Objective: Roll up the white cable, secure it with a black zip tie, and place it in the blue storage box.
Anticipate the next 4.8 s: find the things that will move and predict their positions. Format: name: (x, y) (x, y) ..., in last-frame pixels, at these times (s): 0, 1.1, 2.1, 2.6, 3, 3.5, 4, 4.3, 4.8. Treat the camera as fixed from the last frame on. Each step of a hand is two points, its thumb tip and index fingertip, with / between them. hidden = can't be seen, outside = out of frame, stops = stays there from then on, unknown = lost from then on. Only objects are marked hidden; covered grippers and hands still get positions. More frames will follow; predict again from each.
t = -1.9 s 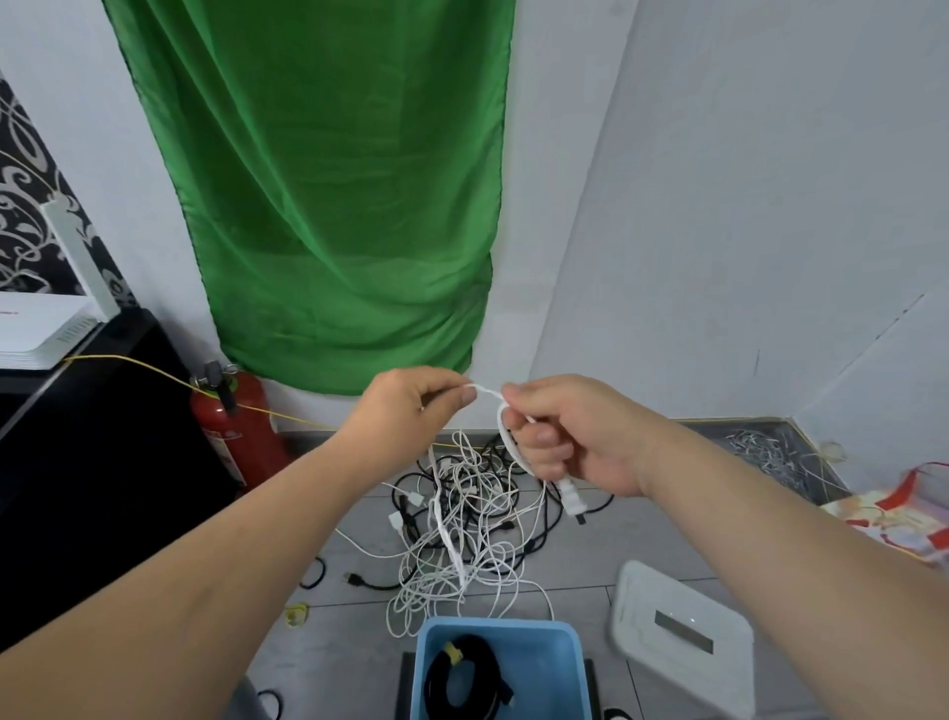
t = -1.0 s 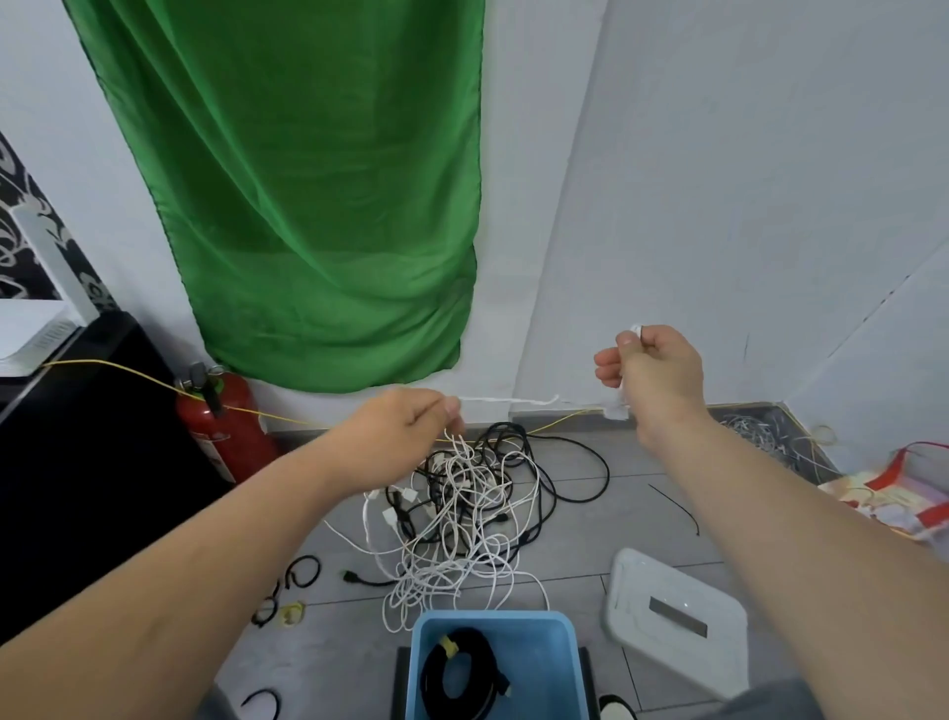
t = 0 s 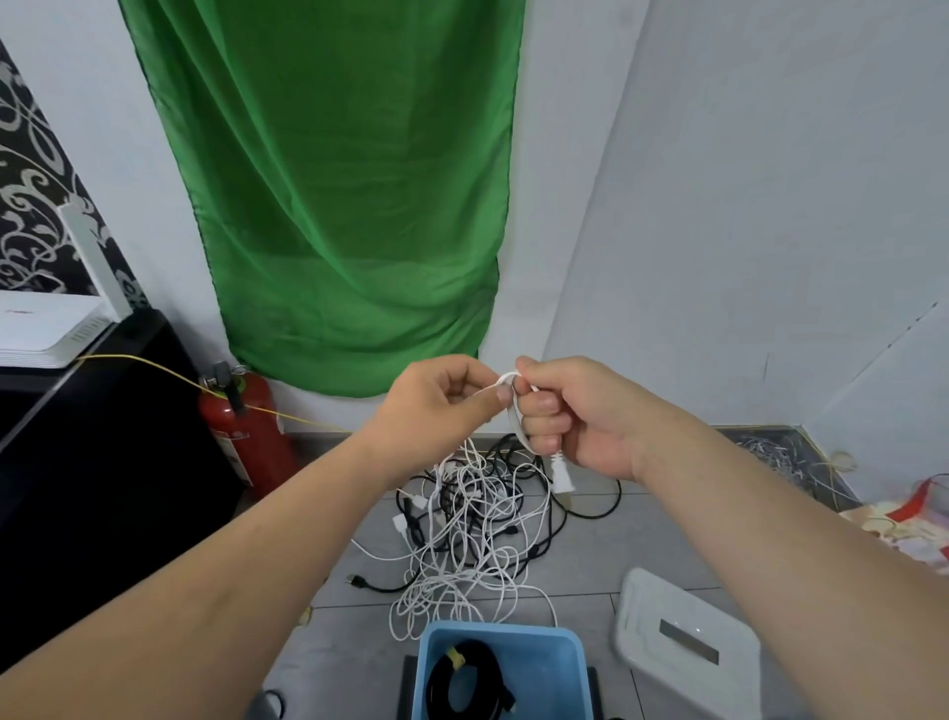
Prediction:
white power cable with plug: (515, 398) (542, 425) (555, 369) (510, 425) (495, 393) (524, 408) (536, 383) (506, 412) (494, 406)
left hand: (508, 395)/(504, 396) (509, 450)/(512, 470) (522, 475)/(526, 480) (522, 432)/(523, 457) (490, 404)/(473, 432) (468, 369)/(458, 395) (539, 395)/(520, 446) (437, 357)/(448, 402) (470, 363)/(485, 374)
right hand: (512, 369)/(521, 388) (566, 358)/(570, 371) (576, 320)/(570, 312) (526, 387)/(531, 399) (513, 395)/(524, 409) (520, 424)/(535, 432) (545, 381)/(554, 388) (507, 407)/(515, 419) (491, 367)/(509, 385)

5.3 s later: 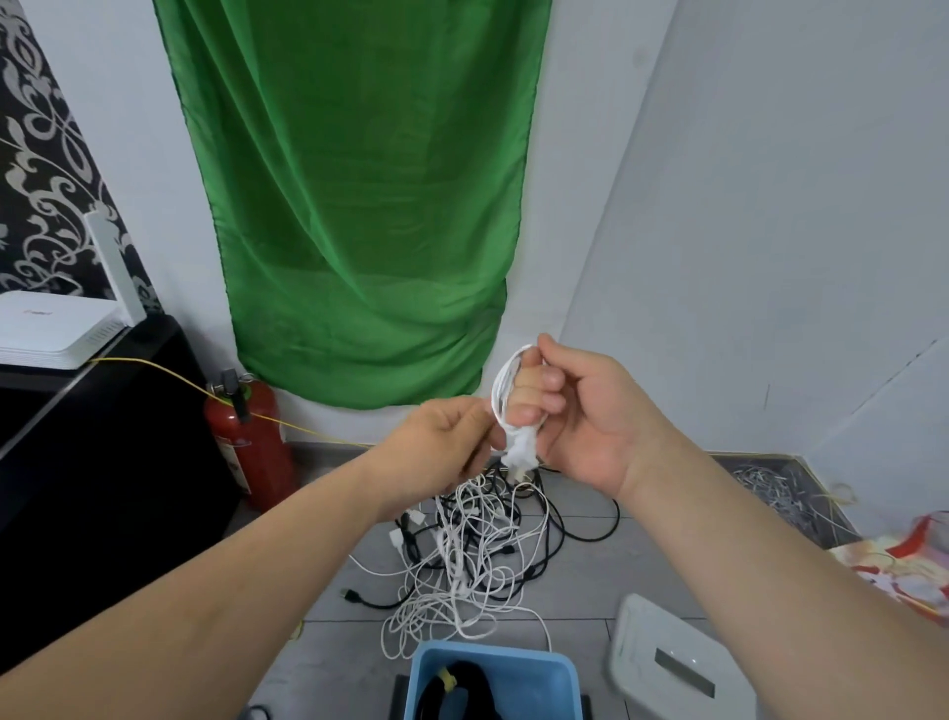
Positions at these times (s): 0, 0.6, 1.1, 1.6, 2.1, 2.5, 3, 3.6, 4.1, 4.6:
white power cable with plug: (500, 398) (554, 355) (485, 392) (552, 347) (507, 468) (556, 408) (556, 448) (524, 382) (548, 408) (533, 382)
left hand: (497, 402)/(498, 451) (528, 469)/(521, 489) (479, 402)/(484, 430) (522, 500)/(546, 505) (473, 417)/(469, 387) (396, 376)/(415, 379) (431, 427)/(437, 372) (493, 388)/(505, 414) (533, 478)/(527, 500) (493, 430)/(485, 439)
right hand: (529, 341)/(531, 360) (548, 366)/(556, 384) (502, 357)/(493, 378) (543, 356)/(541, 367) (483, 426)/(505, 455) (554, 384)/(580, 405) (554, 414)/(566, 427) (552, 330)/(566, 355) (558, 333)/(548, 343) (524, 393)/(535, 410)

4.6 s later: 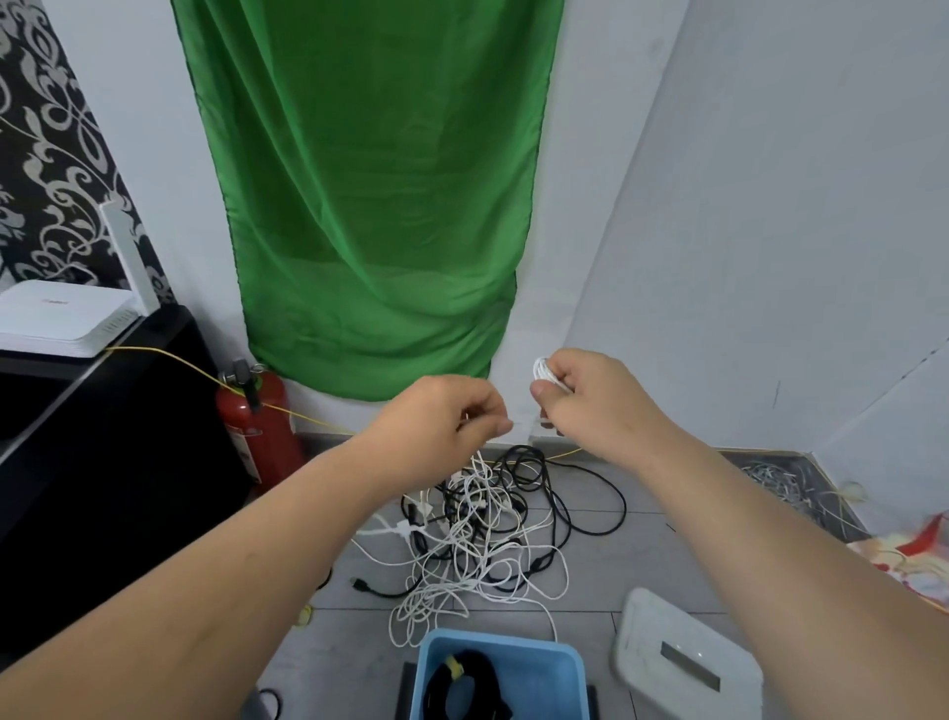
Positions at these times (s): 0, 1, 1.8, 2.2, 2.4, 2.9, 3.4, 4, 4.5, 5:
white power cable with plug: (544, 373) (508, 429) (546, 359) (542, 419) (528, 429) (503, 396) (590, 393) (530, 473) (571, 426) (587, 382)
left hand: (504, 421)/(496, 429) (494, 366)/(491, 416) (524, 434)/(514, 456) (494, 408)/(467, 423) (492, 395)/(468, 428) (506, 396)/(474, 459) (534, 532)/(542, 541) (461, 422)/(472, 412) (389, 466)/(396, 469) (522, 408)/(515, 417)
right hand: (534, 384)/(546, 401) (511, 375)/(528, 417) (546, 373)/(554, 393) (529, 406)/(533, 432) (503, 443)/(524, 459) (529, 339)/(525, 366) (599, 333)/(586, 349) (509, 447)/(539, 488) (561, 378)/(600, 422) (606, 332)/(624, 365)

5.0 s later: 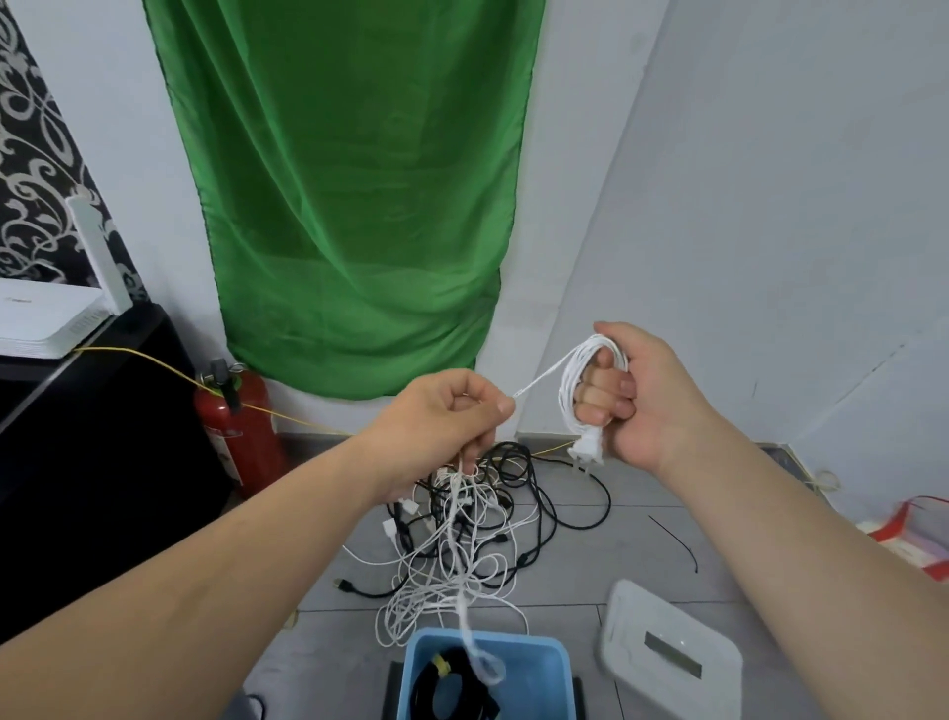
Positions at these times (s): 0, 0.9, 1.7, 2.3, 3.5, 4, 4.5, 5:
white power cable with plug: (571, 379) (578, 367) (532, 405) (564, 422) (593, 462) (499, 409) (553, 406) (480, 415)
left hand: (507, 406)/(499, 415) (529, 425)/(512, 437) (436, 355)/(453, 380) (427, 377)/(433, 388) (419, 389)/(431, 399) (525, 464)/(535, 430) (546, 472)/(539, 497) (465, 384)/(447, 411)
right hand: (590, 328)/(608, 361) (608, 328)/(582, 327) (536, 372)/(542, 394) (574, 401)/(569, 415) (600, 437)/(605, 466) (507, 363)/(521, 394) (558, 332)/(549, 356) (485, 389)/(471, 431)

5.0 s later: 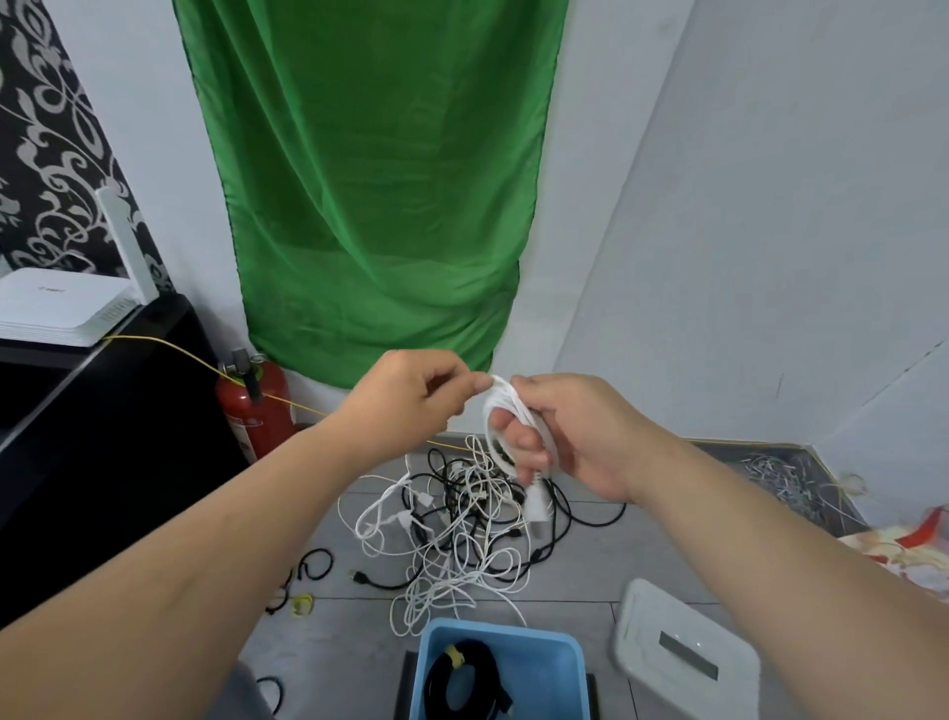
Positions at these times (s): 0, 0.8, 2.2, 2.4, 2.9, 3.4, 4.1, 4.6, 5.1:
white power cable with plug: (500, 408) (558, 376) (569, 447) (558, 445) (524, 383) (536, 377) (582, 312) (527, 431) (579, 362)
left hand: (485, 377)/(467, 403) (475, 418)/(495, 419) (515, 366)/(474, 411) (440, 339)/(447, 394) (503, 418)/(519, 425) (484, 386)/(493, 413) (536, 485)/(532, 504) (494, 388)/(496, 401) (519, 451)/(547, 454)
right hand: (505, 382)/(491, 423) (551, 382)/(567, 405) (567, 412)/(577, 436) (546, 405)/(578, 441) (546, 333)/(570, 368) (562, 321)/(572, 357) (573, 326)/(575, 342) (523, 396)/(524, 458) (595, 313)/(563, 346)

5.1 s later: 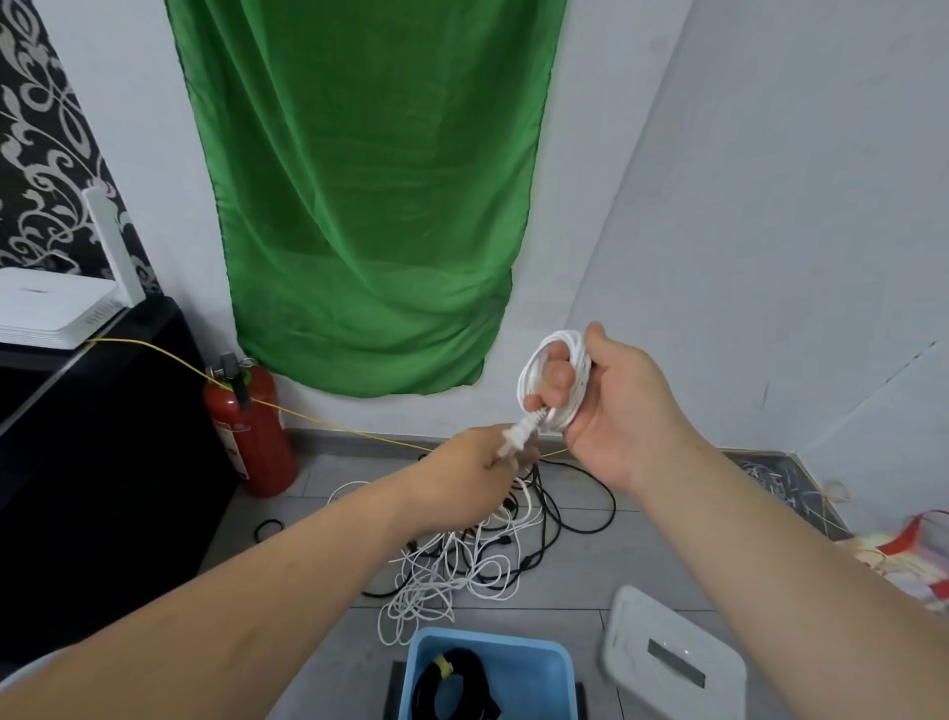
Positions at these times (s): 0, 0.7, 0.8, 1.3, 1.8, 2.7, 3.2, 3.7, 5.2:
white power cable with plug: (571, 371) (578, 378) (559, 394) (535, 403) (569, 344) (642, 385) (553, 437) (550, 385) (562, 328)
left hand: (511, 460)/(538, 463) (497, 503)/(464, 523) (498, 508)/(482, 489) (509, 416)/(512, 439) (558, 512)/(557, 503) (435, 397)/(428, 439) (469, 424)/(469, 367) (461, 387)/(466, 396) (535, 436)/(522, 454)
right hand: (587, 324)/(555, 356) (600, 330)/(585, 364) (580, 345)/(577, 382) (545, 352)/(557, 398) (561, 351)/(553, 367) (654, 340)/(674, 374) (541, 389)/(565, 422) (561, 325)/(575, 365) (539, 311)/(536, 354)

